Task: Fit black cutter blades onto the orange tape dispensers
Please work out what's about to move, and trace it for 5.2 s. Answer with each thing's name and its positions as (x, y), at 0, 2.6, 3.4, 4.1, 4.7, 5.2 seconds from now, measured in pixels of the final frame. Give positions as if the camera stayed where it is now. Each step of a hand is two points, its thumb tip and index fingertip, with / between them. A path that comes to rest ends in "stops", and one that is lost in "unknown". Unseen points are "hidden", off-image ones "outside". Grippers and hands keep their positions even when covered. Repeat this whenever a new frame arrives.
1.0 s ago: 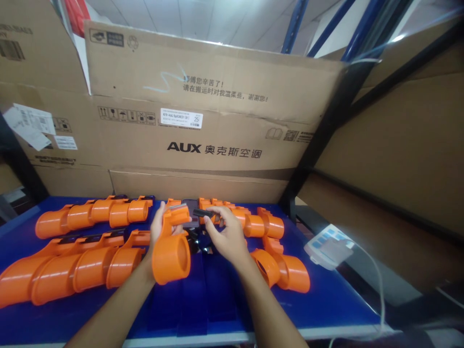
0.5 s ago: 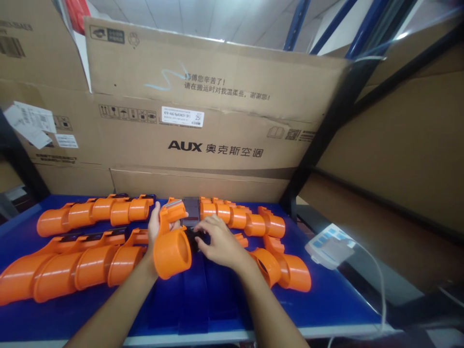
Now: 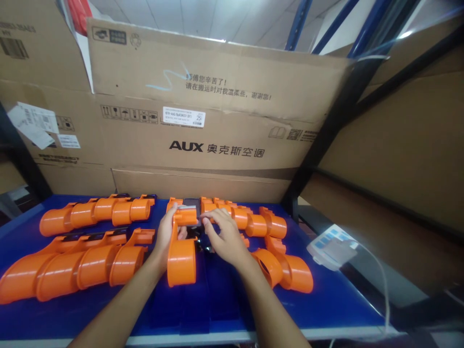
orange tape dispenser: (181, 251) (189, 228) (185, 246) (193, 206) (161, 202) (159, 212)
right hand: (206, 219)/(200, 219) (191, 247)/(193, 209) (191, 243)/(181, 227) (201, 232)/(193, 220) (219, 215)/(212, 209) (217, 215)/(209, 213)

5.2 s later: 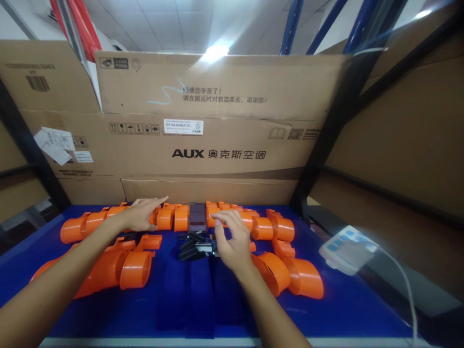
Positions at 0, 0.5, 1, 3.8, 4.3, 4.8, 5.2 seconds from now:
orange tape dispenser: hidden (149, 212) (154, 190) hidden (199, 262) (195, 268) (190, 261)
black blade cover: hidden hidden (158, 168) hidden (196, 219) (195, 224) (191, 220)
blue plastic flap: hidden hidden (166, 189) hidden (205, 231) (206, 230) hidden
left hand: (156, 225)/(167, 197) (147, 222)/(158, 201) (155, 205)/(168, 178) unknown
right hand: (218, 220)/(211, 217) (217, 220)/(210, 219) (216, 218)/(210, 215) (226, 248)/(224, 249) (207, 229)/(206, 214) (207, 232)/(202, 222) (206, 233)/(200, 215)

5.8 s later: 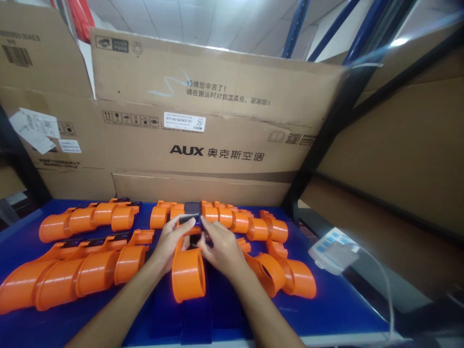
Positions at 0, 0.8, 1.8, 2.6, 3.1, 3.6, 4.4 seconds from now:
orange tape dispenser: (188, 265) (186, 273) (178, 254) (182, 265) (179, 260) (180, 262) (187, 271)
black blade cover: (190, 220) (194, 222) (179, 213) (198, 220) (212, 229) hidden hidden
metal cutter blade: hidden hidden hidden hidden (185, 212) (187, 213) (195, 220)
blue plastic flap: hidden (217, 221) (199, 238) hidden hidden hidden hidden
left hand: (195, 219)/(195, 220) (192, 218)/(195, 221) (178, 207)/(184, 215) (186, 211)/(191, 226) (180, 206)/(189, 227) (181, 209)/(187, 225) (194, 218)/(195, 222)
right hand: (204, 234)/(199, 216) (218, 222)/(215, 229) (203, 231)/(202, 232) (208, 224)/(203, 217) (216, 226)/(215, 225) (212, 233)/(216, 236) (205, 224)/(202, 221)

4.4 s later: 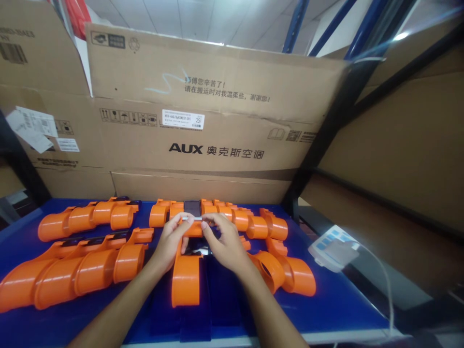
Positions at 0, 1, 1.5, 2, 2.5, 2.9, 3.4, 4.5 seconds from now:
orange tape dispenser: (186, 270) (189, 270) (183, 266) (178, 257) (181, 259) (183, 246) (201, 223) (141, 214)
metal cutter blade: (194, 218) (198, 219) (205, 216) (208, 230) hidden hidden hidden hidden
left hand: (193, 217)/(194, 220) (195, 222)/(193, 219) (190, 217)/(190, 217) (179, 210)/(183, 217) (183, 212)/(185, 219) (172, 204)/(175, 209) (200, 242)/(186, 202) (138, 221)/(146, 201)
right hand: (204, 223)/(201, 219) (206, 220)/(206, 219) (211, 217)/(210, 217) (215, 227)/(215, 230) (205, 245)/(208, 243) (196, 246)/(193, 224) (202, 230)/(206, 207) (216, 214)/(209, 216)

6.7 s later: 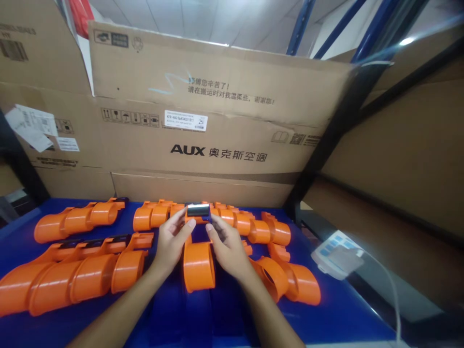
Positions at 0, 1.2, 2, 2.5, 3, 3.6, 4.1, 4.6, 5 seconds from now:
orange tape dispenser: (199, 257) hidden (173, 251) (197, 266) (197, 271) (193, 265) (197, 264) (194, 265) (193, 271)
black blade cover: (198, 210) hidden (182, 206) (199, 219) (198, 222) (195, 220) (195, 221) stops
blue plastic flap: hidden hidden (193, 210) (203, 233) (208, 230) hidden hidden hidden (207, 230)
right hand: (207, 224)/(202, 213) (204, 231)/(200, 224) (201, 259)/(201, 263) (208, 229)/(208, 214) (208, 231)/(204, 215) (207, 233)/(204, 212) (209, 235)/(202, 213) (209, 237)/(201, 215) (206, 234)/(203, 221)

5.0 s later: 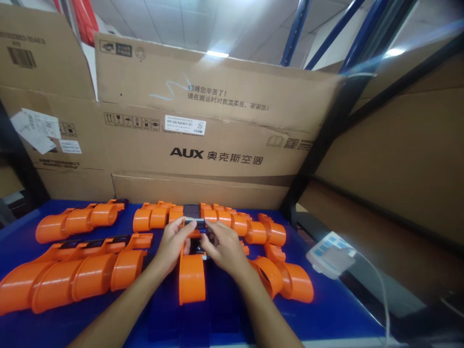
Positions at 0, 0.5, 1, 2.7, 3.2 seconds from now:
orange tape dispenser: (191, 269) (182, 265) (177, 256) hidden (189, 268)
black blade cover: (196, 223) (190, 219) (180, 214) hidden hidden
blue plastic flap: (205, 230) (213, 224) (209, 238) hidden hidden
left hand: (196, 220)/(196, 225) (189, 216)/(189, 225) (178, 210)/(183, 221) unknown
right hand: (205, 234)/(201, 221) (215, 224)/(210, 231) (205, 237)/(207, 240) (210, 242)/(213, 242) (212, 222)/(210, 222)

